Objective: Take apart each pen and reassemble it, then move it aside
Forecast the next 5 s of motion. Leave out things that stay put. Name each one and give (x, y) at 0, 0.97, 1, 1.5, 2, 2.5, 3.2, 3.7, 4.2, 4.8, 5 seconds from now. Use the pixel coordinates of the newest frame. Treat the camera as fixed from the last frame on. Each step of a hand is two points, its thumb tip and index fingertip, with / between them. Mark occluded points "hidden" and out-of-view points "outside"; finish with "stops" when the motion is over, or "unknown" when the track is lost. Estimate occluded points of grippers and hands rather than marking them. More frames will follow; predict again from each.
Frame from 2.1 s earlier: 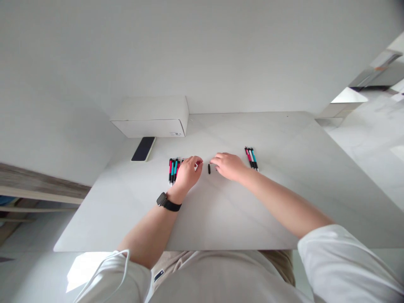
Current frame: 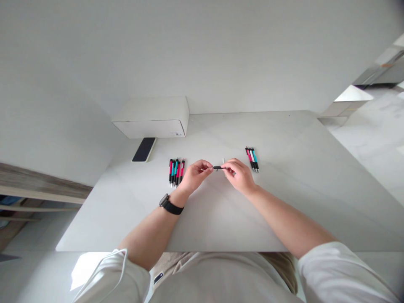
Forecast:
black pen grip section: (217, 167) (218, 167) (217, 167) (218, 167) (217, 168) (218, 168) (211, 162) (211, 161) (213, 164) (215, 166) (215, 167)
small pen spring: (217, 171) (217, 171) (217, 171) (217, 171) (217, 171) (217, 171) (217, 171) (217, 169) (221, 163) stops

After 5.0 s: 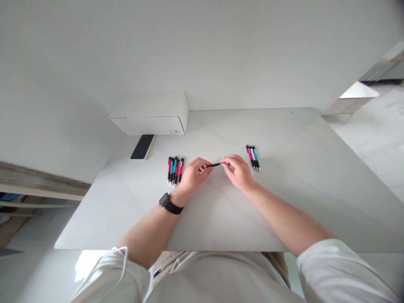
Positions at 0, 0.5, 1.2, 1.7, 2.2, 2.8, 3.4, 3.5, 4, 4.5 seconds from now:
white ink refill: (224, 169) (224, 169) (219, 177) (221, 173) (227, 153) (231, 153) (231, 153) (230, 154) (225, 158) (223, 160)
right hand: (225, 164)/(221, 162) (226, 165)/(219, 159) (227, 174)/(226, 175) (227, 176)/(226, 174) (229, 156)/(229, 154) (231, 155)/(233, 155) (230, 156)/(231, 155) (229, 157)/(230, 156) (225, 160)/(223, 158) (229, 157)/(226, 157)

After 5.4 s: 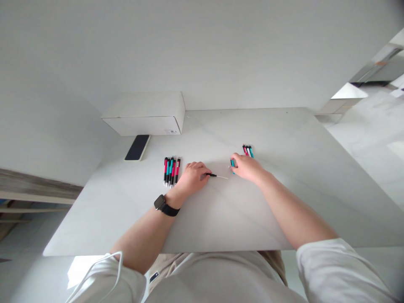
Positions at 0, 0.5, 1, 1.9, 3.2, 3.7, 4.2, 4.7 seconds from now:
black pen grip section: (211, 175) (212, 176) (212, 176) (212, 176) (212, 176) (211, 176) (204, 163) (203, 162)
teal pen barrel: (233, 163) (224, 157) (213, 167) (212, 165) (215, 166) (228, 155) stops
white ink refill: (222, 178) (222, 179) (222, 179) (222, 179) (222, 179) (221, 178) (215, 159) (214, 159)
left hand: (208, 175)/(213, 174) (207, 170)/(209, 159) (209, 169)/(210, 167) (209, 170)/(210, 167) (211, 172)/(212, 169) (211, 178)/(212, 176) (205, 165)/(205, 164) (203, 164)/(204, 162)
right hand: (232, 168)/(232, 161) (231, 163)/(226, 158) (222, 164)/(219, 162) (225, 163)/(222, 162) (217, 167)/(217, 164) (230, 155)/(231, 154) (228, 159)/(228, 156) (228, 160)/(225, 156)

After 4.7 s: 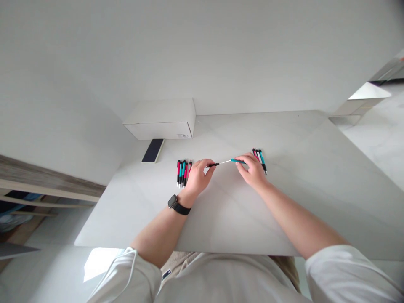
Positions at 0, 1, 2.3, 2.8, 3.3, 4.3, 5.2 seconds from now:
black pen grip section: (214, 165) (216, 169) (218, 169) (218, 168) (219, 169) (220, 170) (228, 175)
teal pen barrel: (239, 162) (230, 169) (229, 169) (229, 169) (229, 169) (229, 170) (234, 163)
left hand: (213, 167)/(214, 165) (217, 171)/(218, 169) (217, 171)/(218, 169) (218, 171)/(218, 167) (217, 171)/(218, 169) (217, 171)/(218, 170) (224, 178)/(224, 175)
right hand: (238, 163)/(235, 160) (232, 171)/(227, 168) (230, 171)/(227, 169) (231, 171)/(227, 169) (230, 171)/(227, 169) (231, 171)/(227, 169) (239, 160)/(239, 154)

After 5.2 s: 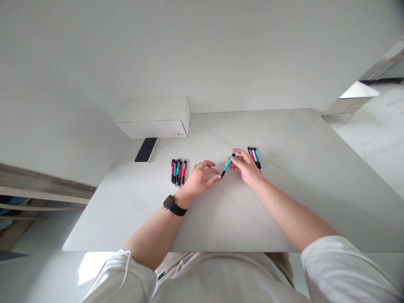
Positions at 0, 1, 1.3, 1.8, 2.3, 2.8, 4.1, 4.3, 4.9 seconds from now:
black pen grip section: (223, 173) (232, 167) (231, 167) (239, 159) (274, 161) (263, 165) stops
teal pen barrel: (229, 162) (238, 157) (238, 157) (246, 150) (267, 148) (261, 154) stops
pink pen with black grip: (184, 172) (184, 172) (184, 172) (184, 172) (184, 172) (184, 172) (184, 172) (185, 172) (202, 172)
left hand: (219, 176)/(219, 174) (215, 171)/(218, 170) (215, 172)/(218, 171) (215, 172)/(218, 172) (215, 172)/(218, 172) (215, 172)/(218, 172) (184, 164)/(184, 156) (184, 166)/(184, 159) (205, 170)/(205, 170)
right hand: (234, 158)/(234, 152) (240, 152)/(244, 150) (241, 152)/(244, 150) (250, 145)/(254, 142) (262, 146)/(265, 143) (261, 153)/(258, 149) (226, 171)/(223, 172) (227, 172)/(223, 173) (224, 175)/(219, 170)

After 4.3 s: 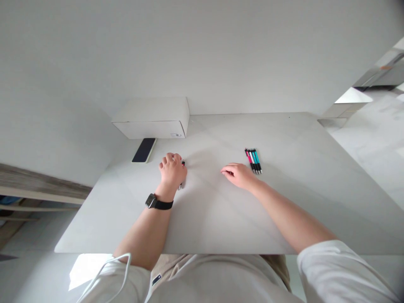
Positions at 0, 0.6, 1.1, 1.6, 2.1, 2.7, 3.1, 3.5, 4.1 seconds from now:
pink pen with black grip: (182, 173) (199, 173) (214, 166) stops
left hand: (182, 167)/(182, 160) (203, 171)/(203, 171) (208, 170)/(208, 162) (207, 167)/(206, 163) (207, 166)/(206, 165) (206, 165)/(204, 166) (206, 164)/(204, 165) (206, 165)/(205, 164) (209, 168)/(208, 166)
right hand: (225, 173)/(221, 174) (222, 177)/(217, 171) (227, 164)/(225, 163) (229, 163)/(227, 162) (229, 163)/(227, 164) (228, 165)/(227, 166) stops

